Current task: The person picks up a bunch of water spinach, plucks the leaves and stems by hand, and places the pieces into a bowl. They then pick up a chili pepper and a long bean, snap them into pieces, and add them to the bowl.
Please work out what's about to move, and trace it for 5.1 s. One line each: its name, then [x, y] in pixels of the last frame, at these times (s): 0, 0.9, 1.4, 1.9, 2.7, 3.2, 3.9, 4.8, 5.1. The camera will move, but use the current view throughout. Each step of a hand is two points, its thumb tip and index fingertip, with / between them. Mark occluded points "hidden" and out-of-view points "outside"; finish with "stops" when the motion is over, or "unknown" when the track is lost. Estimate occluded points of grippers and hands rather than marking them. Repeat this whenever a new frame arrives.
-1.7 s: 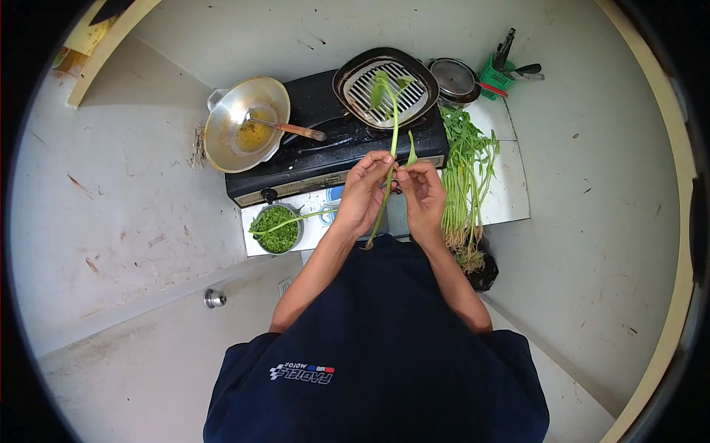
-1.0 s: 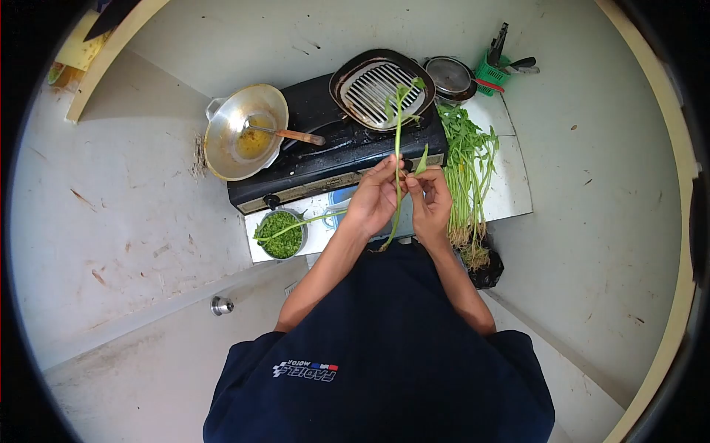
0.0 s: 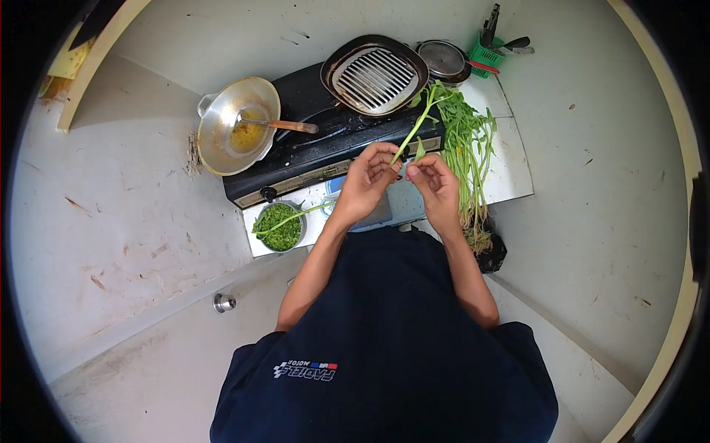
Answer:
water spinach stalk: [395, 159] [352, 152] [349, 150] [355, 145] [383, 150] [383, 161] [389, 160] [388, 161] [380, 159]
water spinach leaf: [419, 151] [416, 172] [410, 175] stops
left hand: [398, 171]/[399, 153] [353, 158]/[360, 149] [346, 158]/[355, 149] [353, 157]/[363, 149] [380, 162]/[381, 157] [374, 163]/[383, 160] [381, 169]/[382, 169] [382, 176]/[385, 172] [374, 172]/[381, 170]
right hand: [410, 170]/[412, 167] [421, 180]/[421, 179] [417, 190]/[422, 188] [403, 172]/[402, 171] [389, 159]/[390, 155] [392, 172]/[399, 170] [395, 176]/[398, 166] [389, 178]/[392, 173] [387, 175]/[388, 172]

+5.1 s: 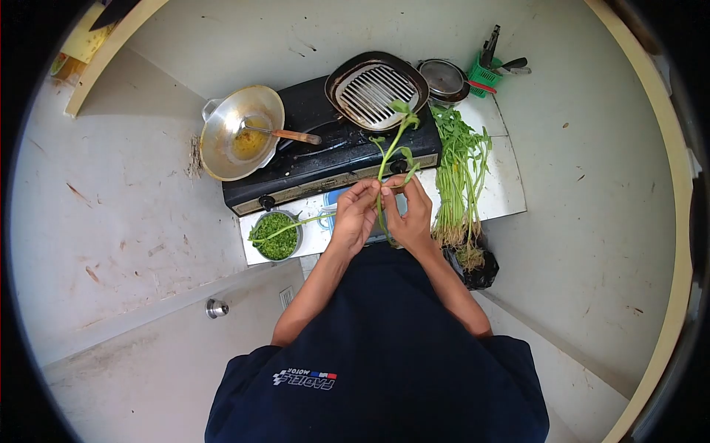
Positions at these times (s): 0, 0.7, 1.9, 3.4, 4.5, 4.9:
water spinach stalk: [382, 172] [391, 183] [348, 172] [371, 169] stops
water spinach leaf: hidden [414, 172] [413, 186] hidden hidden hidden
water spinach leaf: hidden hidden hidden [400, 200] [384, 217] [405, 219]
left hand: [375, 183]/[381, 182] [389, 197]/[394, 183] [346, 182]/[351, 173] [367, 170]/[372, 168] stops
right hand: [387, 187]/[389, 183] [395, 194]/[394, 188] [414, 204]/[417, 202] [382, 172]/[383, 164] [391, 184]/[385, 176] [393, 189]/[393, 182]

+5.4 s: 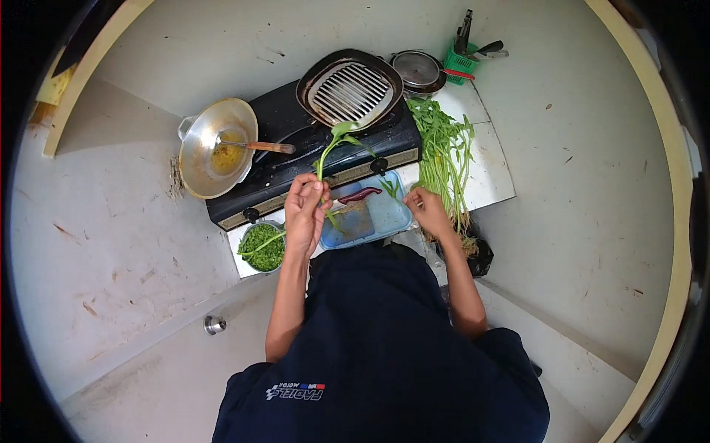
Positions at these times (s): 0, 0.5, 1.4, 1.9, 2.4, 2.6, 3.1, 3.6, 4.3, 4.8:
water spinach stalk: [319, 175] [316, 173] [351, 173] [350, 178] [358, 181] [359, 180] [353, 179] stops
water spinach leaf: [393, 197] [397, 183] hidden hidden hidden hidden hidden hidden hidden hidden
water spinach leaf: hidden hidden hidden hidden hidden hidden [365, 200] [363, 198] [364, 195] [375, 180]
left hand: [320, 185]/[317, 179] [313, 181]/[315, 178] [348, 176]/[354, 172] [341, 169]/[353, 168] [352, 174]/[360, 175] [355, 174]/[359, 175] [349, 173]/[355, 174] stops
right hand: [406, 200]/[408, 200] [401, 205]/[402, 202] [360, 179]/[355, 165] [362, 184]/[358, 178] [369, 185]/[366, 176] [366, 184]/[365, 175] [362, 180]/[362, 171] [358, 179]/[358, 172] [358, 180]/[361, 173] [365, 178]/[365, 174]

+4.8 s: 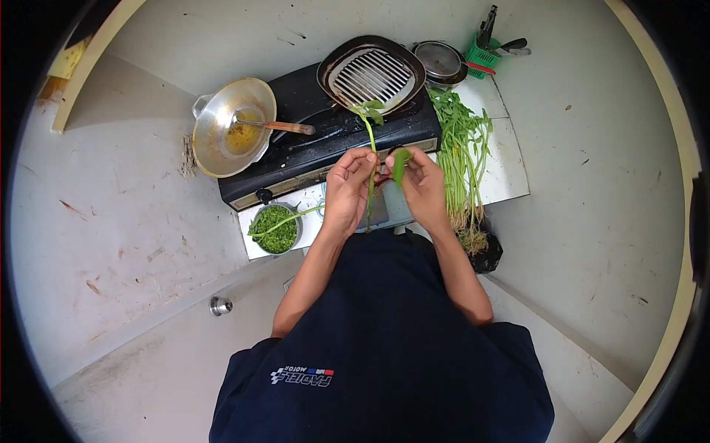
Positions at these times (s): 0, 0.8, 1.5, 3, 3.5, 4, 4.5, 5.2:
water spinach stalk: [373, 161] [354, 168] [347, 167] [347, 166] [347, 162] [361, 157] [391, 162] [383, 165]
water spinach leaf: [399, 165] [410, 172] [406, 178] hidden hidden hidden hidden hidden
left hand: [371, 157]/[375, 154] [350, 159]/[355, 157] [341, 158]/[347, 155] [343, 159]/[348, 157] [342, 154]/[348, 151] [357, 153]/[365, 151] [391, 165]/[393, 159] [375, 157]/[381, 154]
right hand: [389, 162]/[389, 158] [413, 181]/[417, 180] [413, 199]/[418, 196] [402, 194]/[405, 188] [418, 187]/[419, 186] [413, 174]/[411, 170] [407, 146]/[400, 145] [393, 167]/[395, 162]

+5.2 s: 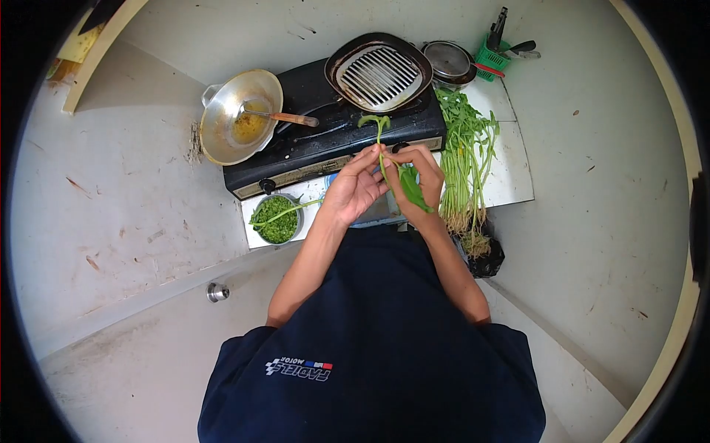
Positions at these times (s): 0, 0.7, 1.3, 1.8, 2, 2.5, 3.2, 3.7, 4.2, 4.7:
water spinach stalk: [380, 157] [356, 164] [349, 165] [353, 164] [361, 161] [378, 165] [378, 168] [363, 162] [347, 165] [345, 164]
water spinach leaf: [412, 188] [429, 172] [412, 174] hidden hidden hidden hidden hidden hidden hidden
water spinach leaf: hidden hidden hidden hidden hidden [411, 132] [416, 151] [435, 140] [416, 178] [411, 173]
left hand: [374, 149]/[380, 147] [351, 148]/[356, 147] [343, 151]/[350, 147] [351, 152]/[354, 149] [359, 154]/[361, 151] [379, 167]/[381, 160] [374, 154]/[380, 153] [356, 144]/[360, 143] [337, 144]/[343, 142] [336, 144]/[344, 141]
right hand: [390, 159]/[393, 155] [420, 183]/[426, 187] [420, 192]/[425, 192] [404, 168]/[406, 168] [393, 149]/[392, 138] [388, 142]/[387, 135] [392, 160]/[390, 149] [415, 149]/[413, 138] [421, 189]/[421, 168] [413, 185]/[418, 168]

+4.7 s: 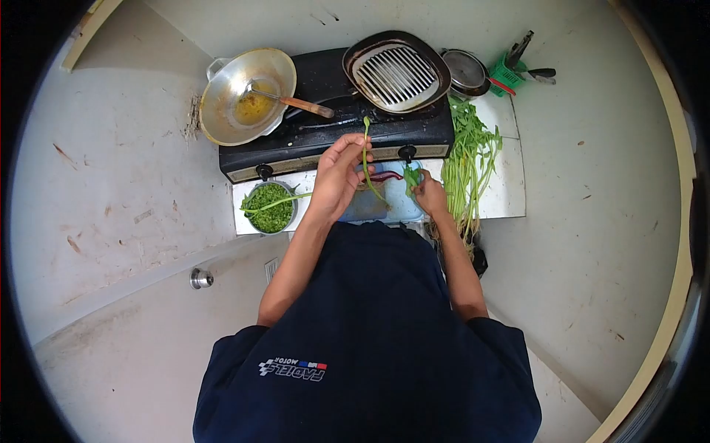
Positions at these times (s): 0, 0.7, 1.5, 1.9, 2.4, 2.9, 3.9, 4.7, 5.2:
water spinach stalk: [365, 164] [381, 172] [384, 172] [362, 173] [335, 189] [302, 219] [285, 216] [282, 219] [251, 220]
water spinach stalk: [293, 197] [293, 197] [293, 197] [293, 197] [293, 197] [293, 197] [266, 201] [216, 196] [182, 194]
left hand: [360, 142]/[367, 140] [388, 155]/[391, 152] [384, 146]/[390, 147] [352, 140]/[356, 137] [296, 154]/[302, 154] [238, 215]/[242, 213] [239, 217]/[244, 219] [243, 212]/[246, 215] [233, 223]/[243, 221]
right hand: [415, 189]/[421, 173] [401, 154]/[399, 148] [404, 157]/[403, 152] [405, 191]/[408, 191] [400, 200]/[398, 194] [361, 210]/[359, 205] [329, 198]/[325, 189] [273, 191]/[272, 185] [248, 194]/[248, 186]

